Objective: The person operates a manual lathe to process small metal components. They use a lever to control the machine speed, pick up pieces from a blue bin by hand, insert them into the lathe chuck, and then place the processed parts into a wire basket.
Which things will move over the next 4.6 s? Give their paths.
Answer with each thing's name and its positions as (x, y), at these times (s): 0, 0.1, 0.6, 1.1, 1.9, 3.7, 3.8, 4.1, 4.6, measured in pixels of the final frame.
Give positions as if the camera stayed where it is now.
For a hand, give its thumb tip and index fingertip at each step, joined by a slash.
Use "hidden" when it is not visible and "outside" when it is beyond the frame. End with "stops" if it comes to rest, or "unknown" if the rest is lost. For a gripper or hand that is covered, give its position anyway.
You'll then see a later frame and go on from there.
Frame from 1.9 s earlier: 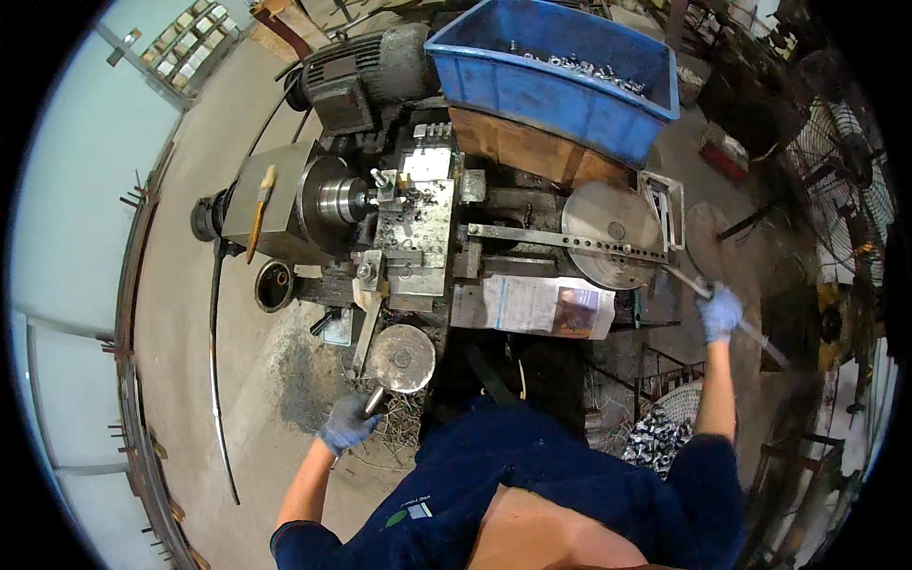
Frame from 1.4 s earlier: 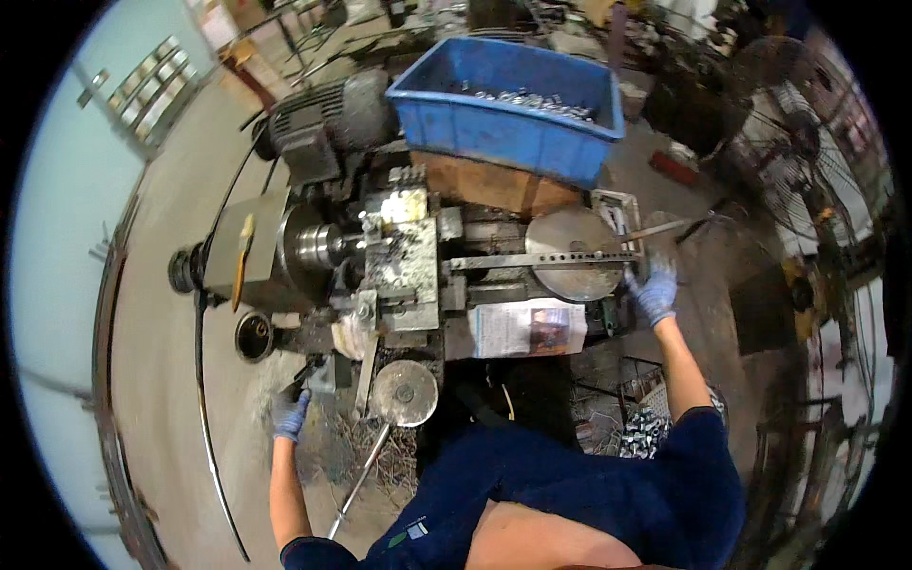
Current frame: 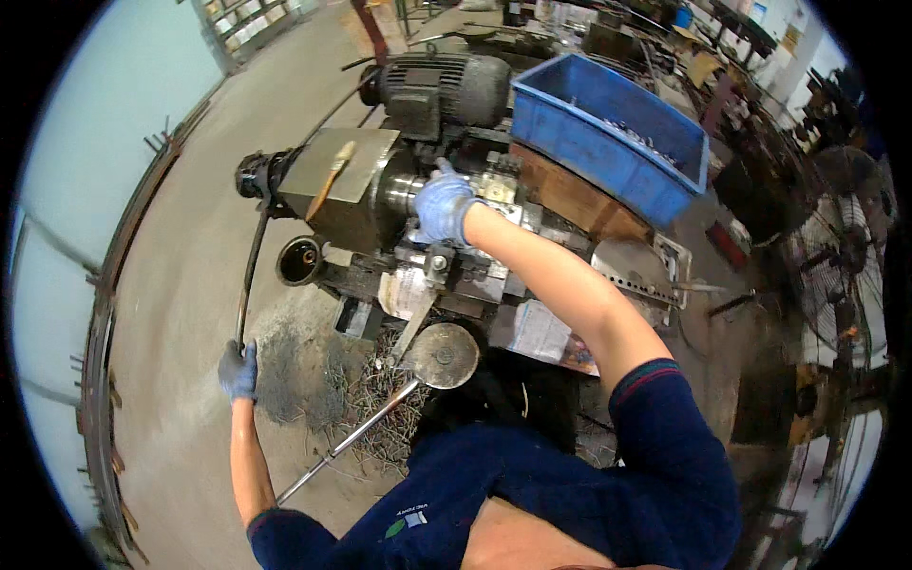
long curved collet lever: (239, 349) (245, 356) (245, 314) (262, 264) (261, 262) (198, 332) (197, 332) (219, 341) (219, 341)
small metal fitting: (430, 197) (418, 200) (595, 120) hidden hidden hidden hidden hidden hidden
small metal fitting: hidden hidden hidden hidden (670, 464) (414, 195) (415, 193) (434, 205) (434, 205)
left hand: (251, 342)/(237, 346) (257, 355)/(244, 362) (256, 321)/(254, 322) (247, 318)/(244, 322) (252, 311)/(249, 317) (197, 346)/(195, 345) (196, 346)/(194, 345) (266, 311)/(263, 304) (320, 316)/(317, 312)
right hand: (419, 237)/(434, 212) (412, 236)/(423, 213) (574, 129)/(596, 125) (740, 329)/(743, 333) (673, 452)/(681, 458) (388, 209)/(410, 199) (387, 211)/(409, 201) (451, 220)/(465, 205) (680, 279)/(693, 268)

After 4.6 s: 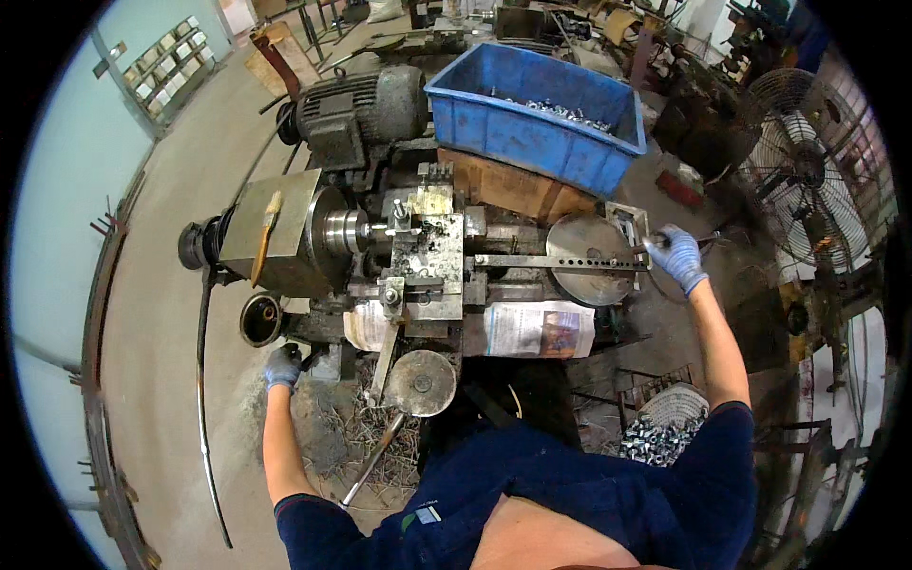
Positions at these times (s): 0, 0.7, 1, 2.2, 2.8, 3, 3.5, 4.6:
steel feed lever on disc with perforated link: (684, 244) (698, 326) (690, 364) (684, 246) stops
long curved collet lever: (201, 410) (201, 410) (201, 410) (201, 410) (201, 410) (201, 410) (228, 376) hidden
short black switch lever: (295, 353) (323, 355) (323, 355) (314, 357) (320, 355) hidden hidden hidden
small metal fitting: (376, 231) (376, 231) (376, 231) (376, 231) (376, 231) (376, 231) (358, 224) hidden
left hand: (302, 355)/(298, 351) (389, 445)/(378, 443) (389, 440)/(378, 436) (315, 363)/(300, 352) (326, 359)/(317, 359) (302, 368)/(297, 363) (236, 394)/(229, 409) (232, 377)/(230, 380)
right hand: (650, 247)/(661, 234) (681, 320)/(694, 321) (672, 349)/(684, 354) (646, 322)/(663, 313) (641, 277)/(650, 273) (512, 234)/(524, 217) (365, 268)/(352, 237) (658, 320)/(673, 317)

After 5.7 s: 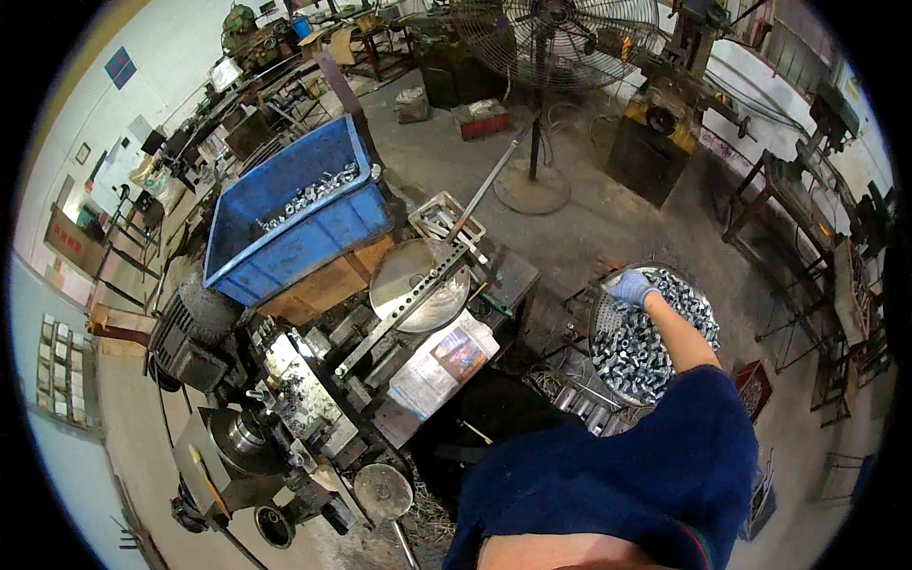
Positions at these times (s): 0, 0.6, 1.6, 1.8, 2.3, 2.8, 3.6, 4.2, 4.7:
steel feed lever on disc with perforated link: (487, 185) (487, 185) (487, 185) (487, 185) (487, 185) (487, 185) (494, 175) (569, 259) (567, 266)
long curved collet lever: (245, 551) (245, 551) (245, 551) outside outside outside outside stops
steel lathe tool carriage: (306, 388) (306, 388) (306, 388) (306, 388) (306, 388) (306, 388) (340, 370) (317, 407) (315, 407)
small metal fitting: (607, 286) (350, 420) (262, 415) (264, 407) (251, 414) (266, 411) stops
left hand: outside (334, 445)/(339, 441) (288, 560)/(281, 555) outside outside outside (357, 544)/(348, 542) (427, 532)/(422, 533) (424, 534)/(419, 532)
right hand: (604, 293)/(611, 290) (373, 458)/(370, 434) (282, 457)/(272, 417) (280, 443)/(273, 413) (248, 444)/(254, 421) (248, 438)/(249, 411) (496, 203)/(486, 177) (538, 261)/(554, 250) (534, 269)/(545, 251)

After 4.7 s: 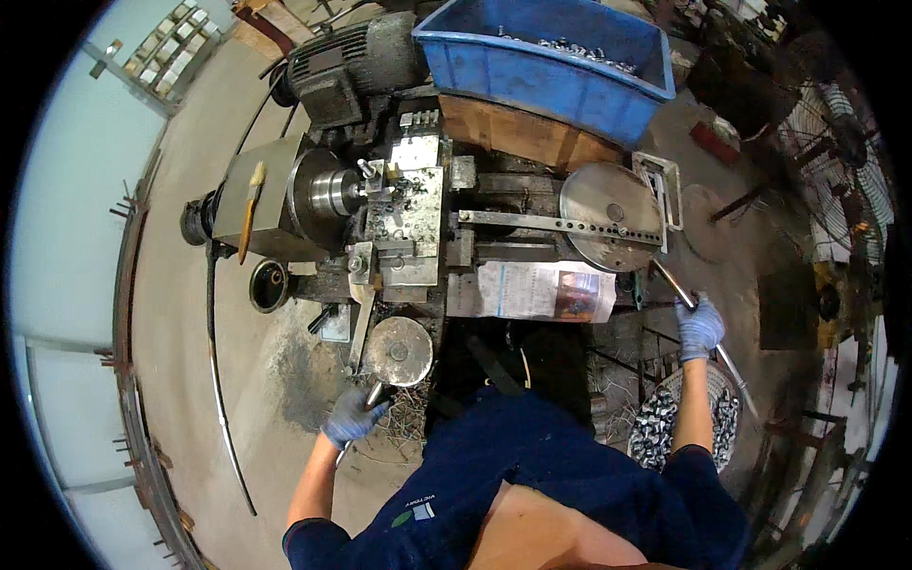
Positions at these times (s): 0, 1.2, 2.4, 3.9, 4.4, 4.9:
steel feed lever on disc with perforated link: (703, 328) (704, 200) stops
chrome cross-slide lever on round disc: (359, 419) (347, 443) stops
long curved collet lever: (217, 382) (217, 382) (233, 392) (222, 310) (227, 350) (227, 372)
small metal fitting: (363, 190) (363, 190) (325, 197) hidden hidden hidden
small metal fitting: hidden hidden hidden (679, 398) (715, 361) (349, 189)
left hand: (387, 405)/(383, 398) (339, 318)/(330, 325) (254, 368)/(249, 375) (231, 324)/(228, 332) (238, 345)/(242, 350) (250, 367)/(247, 361)
right hand: (680, 299)/(699, 296) (652, 293)/(665, 292) (345, 226)/(360, 201) (673, 397)/(687, 399) (705, 366)/(711, 367) (362, 243)/(371, 202)

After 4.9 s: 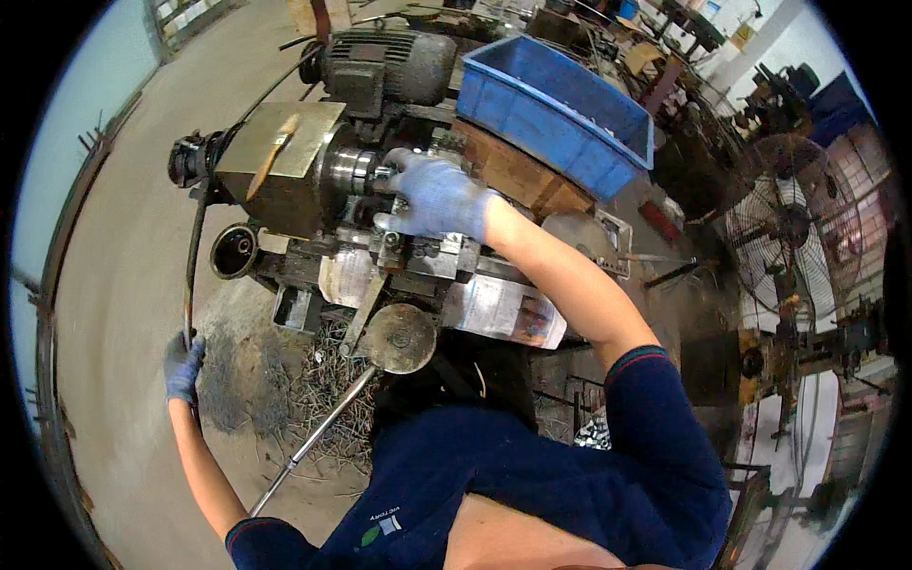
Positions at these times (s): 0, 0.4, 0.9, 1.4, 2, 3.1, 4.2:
steel feed lever on disc with perforated link: (658, 258) (658, 258) (658, 258) (658, 258) (662, 264) (645, 358) (654, 258)
chrome cross-slide lever on round disc: (314, 439) (314, 439) (314, 439) (314, 439) (314, 439) (323, 409) (322, 424)
long curved collet lever: (188, 331) (185, 356) (142, 322) (162, 341) stops
steel lathe tool carriage: (435, 239) (435, 239) (435, 239) (435, 239) (418, 223) (411, 225) (431, 216)
small metal fitting: (383, 174) (364, 171) (375, 170) (374, 180) stops
left hand: (199, 337)/(195, 331) (199, 370)/(189, 364) (142, 342)/(140, 338) (286, 314)/(280, 309) (281, 347)/(275, 335) (339, 408)/(330, 399) (295, 311)/(283, 310)
right hand: (392, 225)/(405, 191) (349, 207)/(374, 176) (350, 202)/(368, 178) (549, 229)/(559, 205) (646, 274)/(659, 254) (631, 339)/(643, 341) (605, 325)/(610, 324)

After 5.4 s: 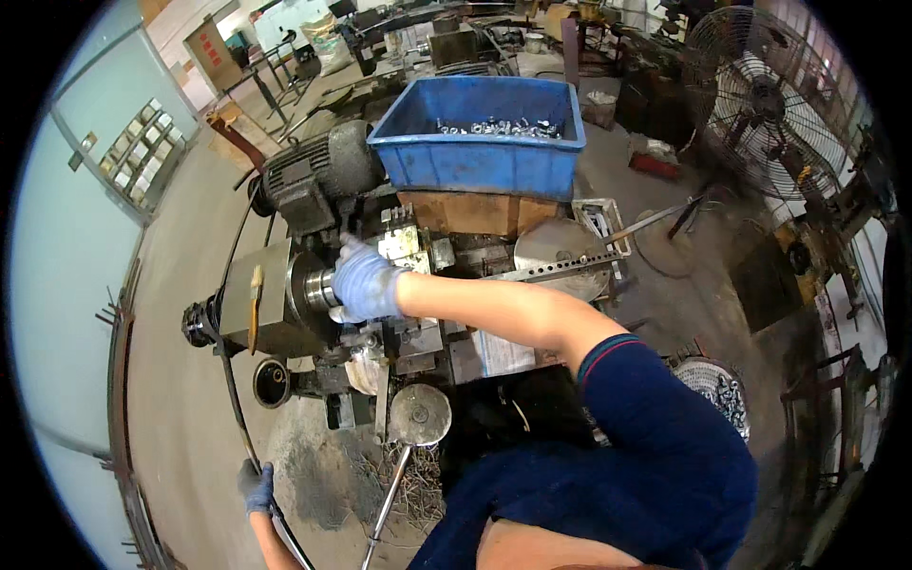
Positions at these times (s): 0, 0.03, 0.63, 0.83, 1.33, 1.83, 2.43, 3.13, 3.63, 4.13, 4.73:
steel feed lever on disc with perforated link: (644, 222) (644, 222) (644, 222) (644, 222) (644, 222) (644, 222) hidden hidden hidden (670, 214) (690, 256)
long curved collet lever: (254, 459) (252, 458) (248, 441) (239, 391) (235, 399) (250, 450) (269, 495) (225, 487) (236, 477) stops
steel lathe tool carriage: (410, 278) (410, 278) (410, 278) (410, 278) (410, 278) (410, 278) (410, 278) (410, 278) (410, 278) (410, 278) (404, 299)
small metal fitting: hidden hidden hidden hidden (667, 404) (690, 316) (342, 293) (340, 266) (352, 280) stops
left hand: (268, 462)/(260, 465) (265, 464)/(258, 466) (254, 449)/(251, 449) (258, 433)/(256, 437) (253, 425)/(254, 434) (258, 447)/(260, 449) (283, 491)/(280, 492) (229, 488)/(224, 483) (313, 426)/(304, 420) (327, 418)/(320, 417) (415, 480)/(404, 473)
right hand: (344, 311)/(362, 282) (341, 306)/(365, 273) (537, 170)/(555, 151) (689, 265)/(700, 266) (662, 406)/(676, 407) (696, 325)/(687, 327) (357, 320)/(367, 288) (344, 278)/(348, 265) (434, 267)/(437, 255) (629, 243)/(633, 218) (665, 262)/(676, 249)

